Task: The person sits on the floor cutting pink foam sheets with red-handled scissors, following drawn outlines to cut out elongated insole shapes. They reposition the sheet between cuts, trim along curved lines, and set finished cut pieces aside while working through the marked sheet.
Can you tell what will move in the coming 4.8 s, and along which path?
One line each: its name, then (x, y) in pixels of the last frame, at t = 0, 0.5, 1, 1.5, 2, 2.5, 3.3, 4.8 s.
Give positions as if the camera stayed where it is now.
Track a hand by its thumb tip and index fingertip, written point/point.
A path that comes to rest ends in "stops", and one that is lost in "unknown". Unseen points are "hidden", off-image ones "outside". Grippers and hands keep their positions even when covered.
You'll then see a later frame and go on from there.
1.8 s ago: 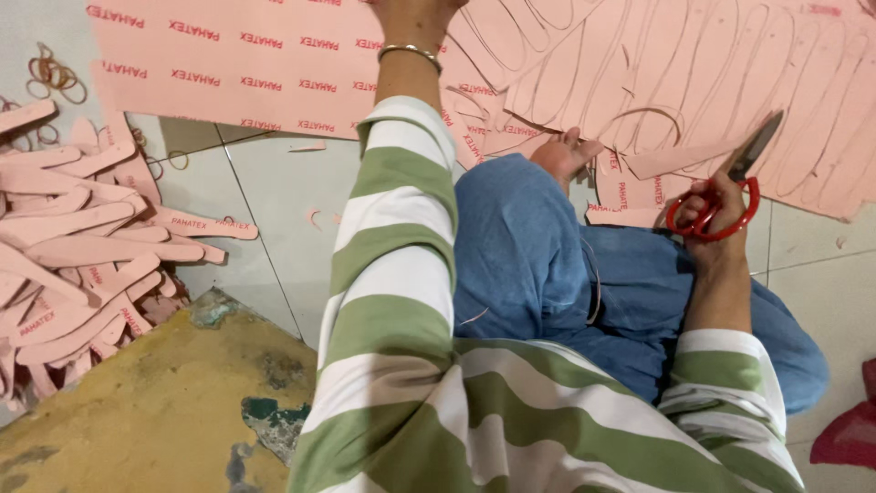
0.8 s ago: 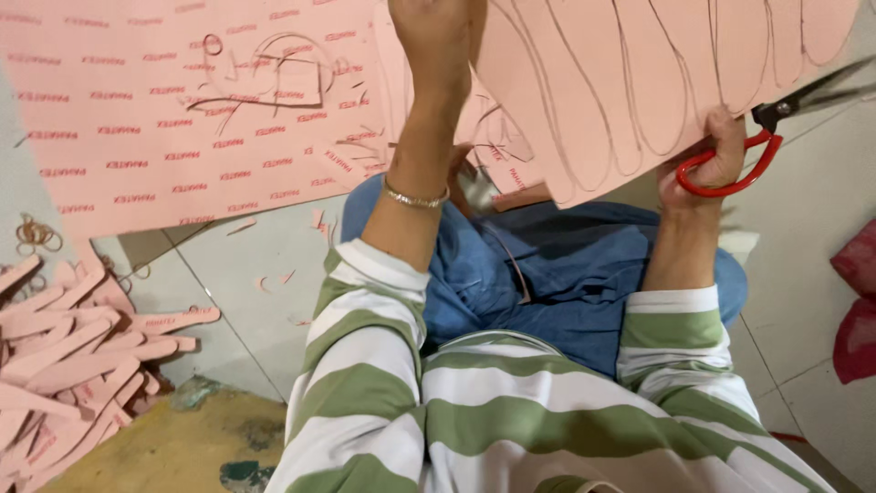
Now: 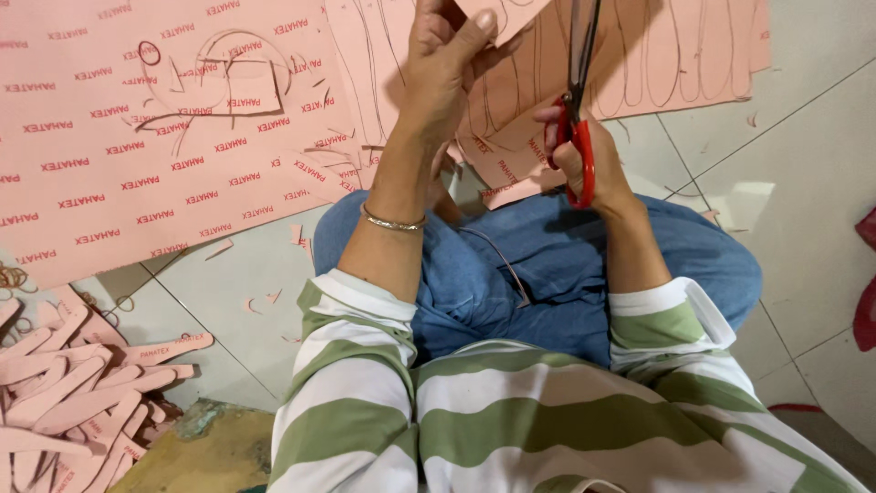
red-handled scissors: (574, 112) (609, 114) (674, 120) (584, 123) (584, 123) (590, 121) (596, 126) (637, 128)
pink foam sheet with drawn insole outlines: (509, 14) (464, 35) (490, 46) (407, 58) (426, 65) (432, 68) (425, 73) (491, 69)
left hand: (485, 18)/outside (531, 68)/(528, 51) (557, 104)/(565, 105) (521, 63)/(541, 56) (525, 72)/(557, 79) (531, 75)/(574, 86) (536, 93)/(571, 106) (563, 121)/(577, 115)
right hand: (555, 142)/(544, 122) (581, 140)/(567, 105) (614, 130)/(616, 98) (576, 161)/(543, 122) (591, 156)/(540, 121) (613, 157)/(553, 130) (631, 150)/(559, 132) (685, 114)/(581, 116)

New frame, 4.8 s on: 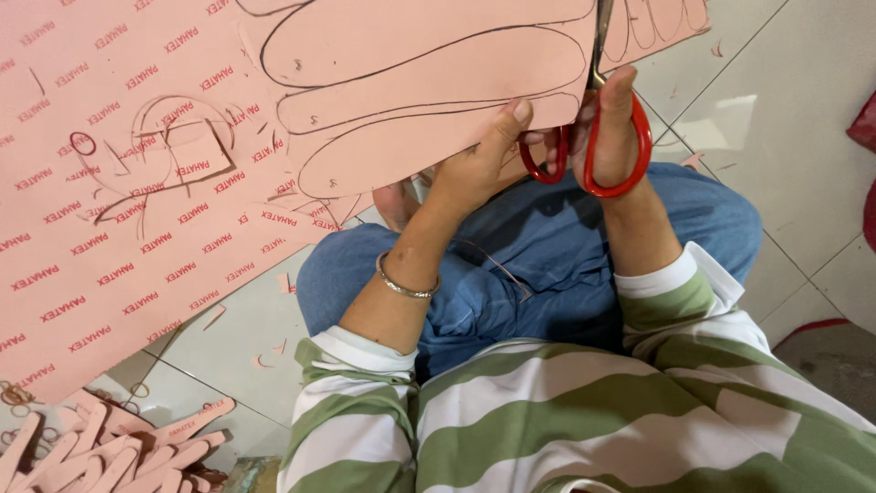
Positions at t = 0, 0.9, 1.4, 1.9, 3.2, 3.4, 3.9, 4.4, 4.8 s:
red-handled scissors: (598, 99) (635, 85) (649, 78) (645, 79) (678, 62) (678, 63) (687, 79) (681, 47) (673, 45)
pink foam sheet with drawn insole outlines: (431, 71) (460, 64) (472, 67) (468, 68) (491, 59) (493, 61) (530, 66) (544, 37) outside
left hand: (520, 109)/(533, 96) (535, 134)/(544, 132) (534, 144)/(542, 144) (536, 143)/(543, 143) (535, 151)/(538, 143) (534, 151)/(539, 143) (547, 167)/(546, 170) (484, 87)/(475, 50) (466, 41)/outside
right hand: (644, 75)/(538, 97) (679, 41)/(581, 10) (695, 43)/(596, 0) (688, 39)/outside (724, 19)/(615, 27) (720, 29)/(617, 21) (739, 11)/outside (638, 40)/(625, 49) (630, 39)/(622, 40)

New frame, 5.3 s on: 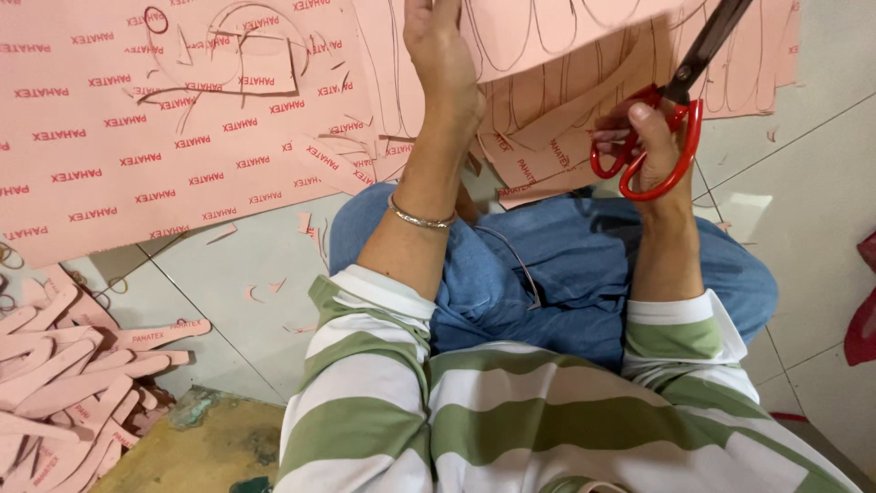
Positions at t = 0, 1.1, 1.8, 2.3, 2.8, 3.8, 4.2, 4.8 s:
red-handled scissors: (673, 103) (593, 158) (607, 151) (617, 150) (616, 149) (612, 153) (615, 148) (633, 150)
pink foam sheet with drawn insole outlines: (561, 22) (524, 27) (597, 74) (601, 90) (601, 88) (581, 87) (570, 89) (606, 98)
left hand: outside outside/(506, 9) (573, 54)/(562, 51) (578, 75)/(574, 83) (580, 73)/(552, 56) (597, 84)/(574, 80) (594, 84)/(568, 73) (600, 86)/(594, 95)
right hand: (641, 109)/(624, 108) (574, 180)/(571, 165) (598, 178)/(576, 151) (619, 189)/(577, 152) (619, 189)/(580, 149) (617, 185)/(580, 151) (605, 175)/(589, 145) (620, 180)/(611, 160)

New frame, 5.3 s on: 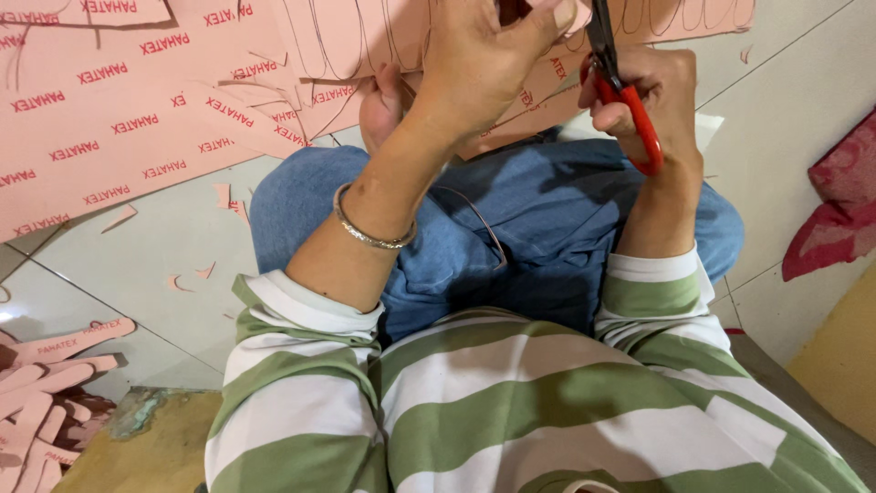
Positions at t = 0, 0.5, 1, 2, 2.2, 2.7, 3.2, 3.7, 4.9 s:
red-handled scissors: (610, 82) (603, 91) (580, 96) (576, 89) (567, 90) (564, 95) (555, 86) (569, 100) (571, 97)
pink foam sheet with drawn insole outlines: (576, 14) (581, 11) (597, 9) (600, 1) (602, 6) outside outside outside outside
left hand: (568, 4)/(559, 16) (550, 10)/(541, 14) (542, 13)/(528, 15) outside outside outside outside outside outside
right hand: (597, 123)/(594, 105) (586, 134)/(589, 117) (580, 138)/(548, 111) (555, 115)/(564, 122) (554, 123)/(539, 116) (545, 115)/(546, 132) (544, 110)/(538, 127) (534, 126)/(533, 116) (529, 103)/(533, 118)

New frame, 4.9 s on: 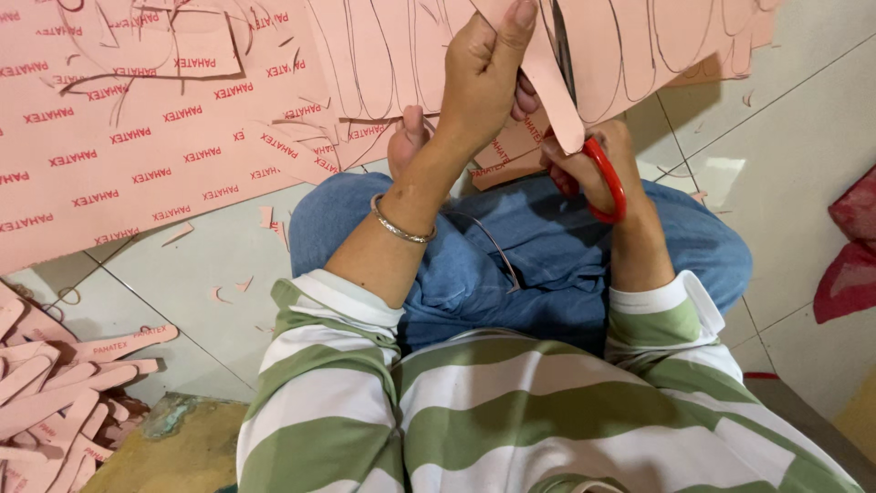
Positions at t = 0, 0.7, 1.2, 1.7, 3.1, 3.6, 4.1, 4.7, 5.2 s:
red-handled scissors: (584, 140) (587, 141) (583, 135) (583, 150) (561, 154) (555, 154) (573, 158) (576, 169) (580, 166)
pink foam sheet with drawn insole outlines: (623, 41) (638, 46) (638, 44) (646, 48) outside (621, 32) (629, 47) (638, 63) (642, 62)
left hand: (524, 10)/(534, 48) (521, 16)/(531, 63) (514, 1)/(522, 61) (533, 26)/(538, 67) (524, 21)/(514, 75) outside/(481, 9) (504, 3)/(515, 15) (511, 8)/(508, 45) (520, 12)/(525, 33)
right hand: (546, 144)/(550, 157) (543, 147)/(545, 137) (544, 143)/(548, 121) (544, 149)/(548, 128) (522, 151)/(527, 141) (519, 152)/(530, 117) (530, 159)/(534, 151) (537, 158)/(544, 143) (535, 160)/(543, 145)

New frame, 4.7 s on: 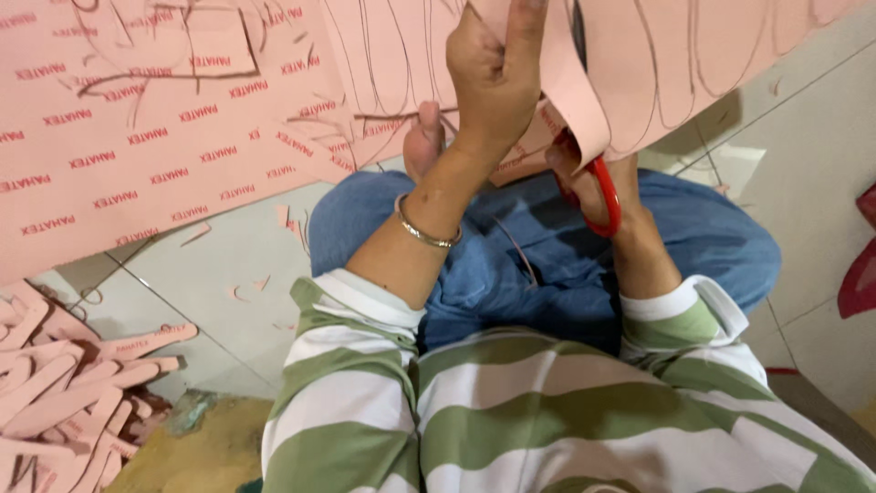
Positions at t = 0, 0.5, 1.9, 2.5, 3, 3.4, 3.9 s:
red-handled scissors: (595, 164) (598, 161) (616, 155) (600, 141) (605, 140) stops
pink foam sheet with drawn insole outlines: (664, 55) (668, 54) (639, 61) (629, 54) (672, 53) stops
left hand: (532, 1)/(527, 38) (541, 5)/(546, 27) outside/(503, 41) (528, 3)/(518, 43) (569, 31)/(568, 58) (572, 37)/(566, 66) (582, 40)/(569, 73)
right hand: (555, 154)/(561, 138) (552, 156)/(560, 141) (663, 185)/(585, 183) (641, 169)/(586, 179) (632, 167)/(591, 167) (632, 172)/(589, 162) (628, 173)/(608, 169)

